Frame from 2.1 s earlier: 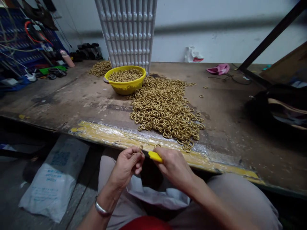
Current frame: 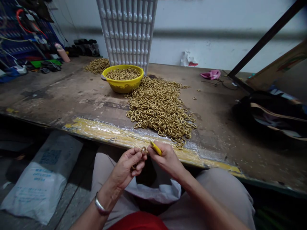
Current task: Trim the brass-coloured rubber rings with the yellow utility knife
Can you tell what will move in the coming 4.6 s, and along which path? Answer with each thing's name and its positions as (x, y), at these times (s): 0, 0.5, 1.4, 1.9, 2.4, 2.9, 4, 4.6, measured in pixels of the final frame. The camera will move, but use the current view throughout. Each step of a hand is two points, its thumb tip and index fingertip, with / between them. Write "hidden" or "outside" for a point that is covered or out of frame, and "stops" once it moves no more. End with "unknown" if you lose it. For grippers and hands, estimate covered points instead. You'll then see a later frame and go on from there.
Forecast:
yellow utility knife: (157, 149) (149, 154) (166, 129) (166, 135) (155, 145) (153, 147) (162, 139) (164, 139)
handful of brass-coloured rings: (134, 167) hidden hidden hidden hidden hidden hidden (137, 160)
brass-coloured rubber ring: (143, 151) (137, 150) hidden hidden hidden hidden hidden hidden
brass-coloured rubber ring: hidden hidden (158, 137) (154, 140) (146, 144) (144, 146) (147, 147) (150, 150)
left hand: (143, 153)/(143, 155) (142, 152)/(142, 156) (150, 150)/(150, 150) (155, 143)/(155, 143) (147, 143)/(143, 144) (147, 145)/(145, 149) (145, 157)/(147, 159) (149, 161)/(149, 162)
right hand: (149, 151)/(152, 156) (152, 154)/(151, 155) (160, 132)/(163, 136) (155, 136)/(161, 140) (162, 149)/(158, 149) (161, 150)/(157, 149) (152, 141)/(154, 150) (152, 146)/(153, 147)

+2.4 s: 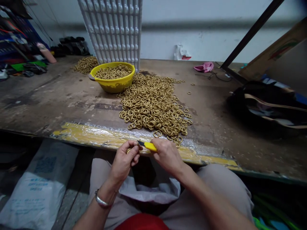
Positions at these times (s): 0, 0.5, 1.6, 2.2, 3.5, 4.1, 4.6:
yellow utility knife: (150, 146) (149, 148) (156, 141) (158, 141) (147, 155) (151, 133) (154, 142)
handful of brass-coloured rings: hidden hidden hidden (130, 165) (125, 160) (133, 174) (130, 158)
brass-coloured rubber ring: (139, 146) (138, 149) (140, 151) (144, 154) (137, 150) hidden hidden
left hand: (140, 146)/(137, 147) (140, 148)/(139, 152) (138, 162)/(140, 164) (142, 166)/(143, 166) (138, 154)/(138, 157) (135, 161)/(143, 162) (143, 155)/(139, 149)
right hand: (157, 149)/(154, 150) (157, 151)/(152, 150) (145, 143)/(149, 153) (145, 149)/(146, 149) (151, 152)/(146, 151) (157, 136)/(156, 136) (143, 147)/(149, 150)

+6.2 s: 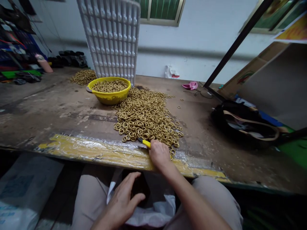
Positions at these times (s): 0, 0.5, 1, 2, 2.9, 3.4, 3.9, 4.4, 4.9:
yellow utility knife: (147, 143) (146, 154) (148, 157) (158, 142) (155, 147) (154, 148) (143, 161) (153, 142) (143, 137)
brass-coloured rubber ring: hidden (134, 162) (130, 164) (141, 183) hidden hidden hidden hidden hidden
brass-coloured rubber ring: hidden hidden hidden hidden (143, 156) (140, 157) (132, 160) (137, 167) hidden
left hand: (139, 194)/(141, 175) (134, 163)/(135, 162) (131, 168)/(133, 170) (139, 186)/(136, 201) (143, 155)/(141, 155) (140, 158)/(138, 159) (137, 160)/(135, 164) (136, 171)/(131, 183) (134, 155)/(135, 159)
right hand: (153, 146)/(152, 147) (135, 159)/(138, 165) (137, 160)/(141, 168) (161, 147)/(160, 148) (144, 153)/(147, 157) (144, 153)/(141, 152) (149, 162)/(145, 162) (156, 145)/(154, 146) (147, 138)/(146, 139)

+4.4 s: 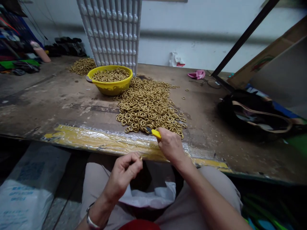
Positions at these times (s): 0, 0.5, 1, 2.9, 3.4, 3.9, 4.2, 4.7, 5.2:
yellow utility knife: (156, 134) (146, 128) (155, 126) hidden hidden (142, 143) (142, 142) (139, 150) (137, 152)
brass-coloured rubber ring: hidden hidden (145, 133) hidden hidden hidden hidden (130, 151) hidden
left hand: (140, 162)/(135, 172) (137, 146)/(138, 150) (145, 137)/(143, 136) unknown
right hand: (159, 137)/(157, 138) (150, 130)/(149, 131) (146, 128)/(152, 133) unknown

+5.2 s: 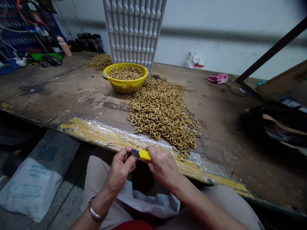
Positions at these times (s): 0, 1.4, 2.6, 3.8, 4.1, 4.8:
yellow utility knife: (144, 155) (159, 135) (155, 145) (143, 158) (158, 139) (154, 147)
handful of brass-coloured rings: hidden hidden (131, 169) (126, 172) stops
brass-coloured rubber ring: hidden hidden (141, 154) (134, 155) (132, 159) hidden
left hand: (136, 154)/(135, 156) (142, 172)/(136, 182) (138, 155)/(139, 157) (136, 158)/(134, 159) (134, 159)/(133, 161) (134, 158)/(137, 158)
right hand: (148, 157)/(148, 157) (161, 137)/(160, 138) (144, 151)/(147, 156) (151, 151)/(148, 152) (161, 142)/(158, 139) (142, 154)/(143, 156)

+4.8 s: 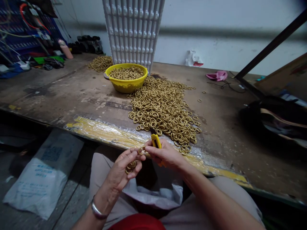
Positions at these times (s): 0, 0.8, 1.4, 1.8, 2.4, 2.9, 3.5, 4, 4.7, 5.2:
yellow utility knife: (156, 141) (146, 153) (157, 134) (157, 133) (163, 138) (160, 136) (148, 147) (147, 146) (159, 138) (159, 137)
handful of brass-coloured rings: (130, 167) hidden hidden (133, 165) (135, 151) (133, 149) (132, 147) (131, 147) (135, 150) (132, 158)
brass-coloured rubber ring: (141, 151) (136, 148) (144, 158) hidden hidden hidden hidden hidden hidden hidden
brass-coloured rubber ring: hidden hidden hidden hidden (150, 142) (149, 144) hidden hidden (145, 145) (143, 146)
left hand: (138, 152)/(140, 152) (137, 153)/(139, 156) (147, 161)/(141, 169) (137, 150)/(135, 164) (146, 147)/(144, 140) (149, 147)/(146, 148) (143, 145)/(142, 146) (142, 147)/(138, 150) (143, 148)/(140, 146) (140, 146)/(141, 151)
right hand: (145, 148)/(146, 150) (152, 151)/(149, 152) (163, 137)/(161, 137) (163, 136)/(162, 138) (153, 140)/(158, 144) (151, 140)/(156, 146) (154, 150)/(152, 150) (153, 144)/(151, 145) (147, 144)/(147, 147) (147, 142)/(149, 146)

